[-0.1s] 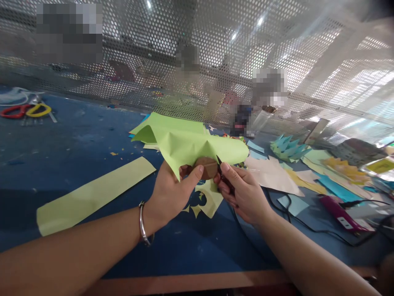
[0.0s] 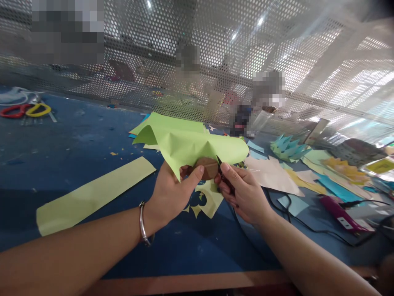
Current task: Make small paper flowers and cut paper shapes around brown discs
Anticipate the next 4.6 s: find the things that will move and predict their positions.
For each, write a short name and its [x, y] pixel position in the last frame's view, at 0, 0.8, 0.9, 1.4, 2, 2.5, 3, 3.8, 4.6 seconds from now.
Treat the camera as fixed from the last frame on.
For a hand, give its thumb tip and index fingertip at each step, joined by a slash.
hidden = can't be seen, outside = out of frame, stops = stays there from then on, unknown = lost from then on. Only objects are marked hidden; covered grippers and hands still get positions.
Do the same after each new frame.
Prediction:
lime green paper sheet: [186, 146] [192, 147] [192, 146] [195, 142] [194, 138] [197, 140] [199, 140] [202, 145] [200, 143]
large brown disc: [207, 169] [208, 169] [208, 169] [206, 170] [205, 170] [205, 173] [205, 178] [204, 182] [202, 181]
small dark thread snips: [221, 169] [221, 168] [221, 168] [219, 170] [218, 171] [218, 171] [218, 175] [217, 179] [224, 177]
left hand: [208, 165]/[203, 160] [209, 166]/[206, 156] [209, 167]/[204, 156] [207, 170]/[199, 155] [207, 169]/[203, 156] [206, 172]/[204, 145] [207, 179]/[207, 149] [205, 180]/[205, 162] [205, 184]/[207, 160]
right hand: [221, 162]/[218, 183] [221, 165]/[220, 185] [220, 165]/[220, 186] [219, 168]/[221, 190] [218, 170]/[220, 191] [218, 172]/[221, 192] [217, 174]/[222, 195] [216, 178]/[222, 198] [209, 182]/[217, 187]

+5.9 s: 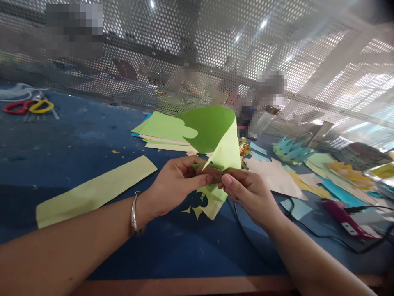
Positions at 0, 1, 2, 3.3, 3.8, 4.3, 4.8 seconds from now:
lime green paper sheet: [219, 136] [235, 135] [236, 171] [233, 200] [232, 202] [232, 207] [231, 208]
left hand: [220, 182]/[219, 172] [217, 180]/[216, 180] [220, 183]/[215, 182] [220, 188]/[214, 186] [220, 185]/[216, 185] stops
right hand: [222, 177]/[223, 193] [221, 179]/[228, 194] [221, 179]/[230, 195] [219, 180]/[231, 197] [220, 180]/[230, 196] stops

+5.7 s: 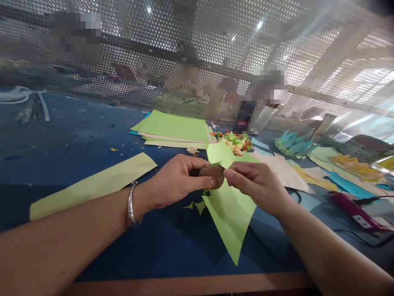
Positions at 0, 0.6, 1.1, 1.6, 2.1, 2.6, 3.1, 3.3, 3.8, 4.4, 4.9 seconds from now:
large brown disc: [212, 175] [211, 176] [210, 177] [209, 178] [208, 178] [208, 178] [212, 169] [211, 165] [210, 169] [212, 173] [213, 174]
small dark thread snips: [225, 169] [225, 171] [225, 173] [224, 175] [223, 174] [223, 166] [236, 165] [232, 166] [224, 165] stops
left hand: [225, 183]/[218, 186] [223, 186]/[218, 188] [218, 188]/[219, 189] [214, 190]/[215, 192] [213, 188]/[212, 191] [210, 188]/[209, 190] [223, 174]/[219, 176] [221, 166]/[220, 168] [220, 172]/[223, 172] [224, 178]/[223, 178] [224, 178]/[224, 179]
right hand: [222, 174]/[233, 189] [222, 176]/[234, 191] [221, 180]/[235, 192] [221, 179]/[236, 194] [219, 180]/[236, 195] [220, 173]/[230, 186] [220, 172]/[227, 176] [219, 173]/[224, 178] [225, 168]/[225, 183] [224, 172]/[229, 188] [226, 170]/[234, 188]

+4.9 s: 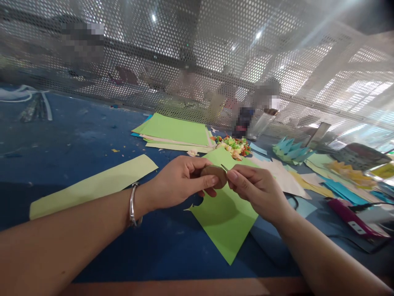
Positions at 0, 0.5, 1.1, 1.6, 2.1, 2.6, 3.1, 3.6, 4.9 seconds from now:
lime green paper sheet: [227, 206] [227, 206] [215, 182] [181, 132] [152, 123] [163, 135] [149, 136] stops
large brown disc: [214, 177] [184, 218] stops
small dark thread snips: [226, 169] [232, 165] [232, 165] [234, 168] [219, 183] [219, 193] [234, 177] [234, 172] [202, 186]
pale yellow paper piece with curved cutouts: hidden hidden hidden [217, 202] [217, 202] [217, 202] [217, 202] [218, 192] [169, 133]
left hand: [224, 181]/[224, 182] [196, 200]/[189, 202] [195, 154]/[188, 155] [164, 130]/[154, 133] [161, 133]/[156, 130] [170, 145]/[163, 151] [209, 190]/[203, 184] [206, 184]/[202, 188] [187, 144]/[180, 145]
right hand: [227, 173]/[234, 191] [232, 166]/[232, 180] [228, 170]/[235, 181] [224, 173]/[234, 183] [210, 189]/[232, 193] [208, 199]/[227, 200] [221, 181]/[237, 184] [222, 175]/[232, 183] [198, 192]/[202, 190]

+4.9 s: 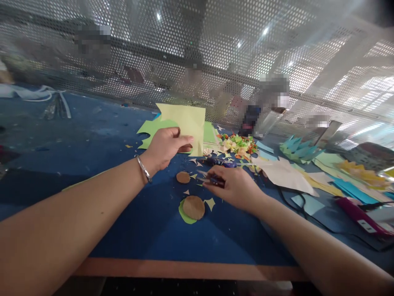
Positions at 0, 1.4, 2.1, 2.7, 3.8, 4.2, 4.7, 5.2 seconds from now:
small brown disc: [183, 177] [207, 159] [206, 159] [206, 159] [208, 156] [207, 157] [206, 149] [208, 153]
small dark thread snips: [211, 179] [221, 154] [221, 155] [222, 153] [224, 152] [224, 153] [216, 151] [217, 152]
pale yellow paper piece with curved cutouts: [183, 127] [200, 139] [201, 140] [203, 145] [204, 143] [202, 142] [197, 133] [201, 135]
left hand: [197, 139]/[190, 140] [208, 154]/[202, 157] [209, 160]/[208, 160] [211, 158]/[208, 160] [215, 151]/[209, 163] [216, 161]/[211, 160] [213, 151]/[210, 151] [213, 155]/[212, 154]
right hand: [206, 185]/[210, 183] [215, 158]/[227, 167] [214, 158]/[225, 167] [212, 158]/[218, 166] [211, 158]/[217, 163] [211, 157]/[217, 164] [218, 148]/[217, 166] [218, 149]/[219, 169]

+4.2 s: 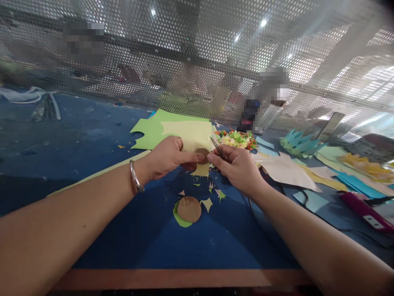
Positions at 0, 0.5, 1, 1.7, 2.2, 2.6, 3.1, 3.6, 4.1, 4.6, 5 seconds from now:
small brown disc: [203, 156] [200, 148] [203, 152] [204, 151] [202, 152] [202, 153] [203, 154] [210, 144] [199, 138] [203, 145] [206, 151]
small dark thread snips: [220, 150] [211, 149] [212, 150] [213, 148] [212, 150] [211, 151] [220, 151] [233, 144] [214, 144] stops
pale yellow paper piece with curved cutouts: [192, 140] [186, 130] [191, 132] [191, 134] [192, 133] [194, 131] [195, 133] [206, 132] [203, 119] [212, 122] [217, 124]
left hand: [211, 160]/[207, 159] [208, 149]/[205, 149] [208, 154]/[207, 153] [210, 154]/[208, 153] [207, 154]/[206, 155] [206, 156]/[203, 157] [209, 156]/[206, 157] [218, 148]/[211, 150] [209, 141]/[201, 144] [212, 147]/[204, 151] [214, 154]/[208, 157]
right hand: [206, 156]/[213, 163] [213, 146]/[213, 165] [213, 147]/[215, 168] [212, 145]/[216, 168] [211, 147]/[218, 169] [211, 149]/[220, 170] [204, 157]/[212, 162] [214, 146]/[222, 157] [215, 143]/[212, 164] [215, 143]/[214, 164] [215, 143]/[217, 166]

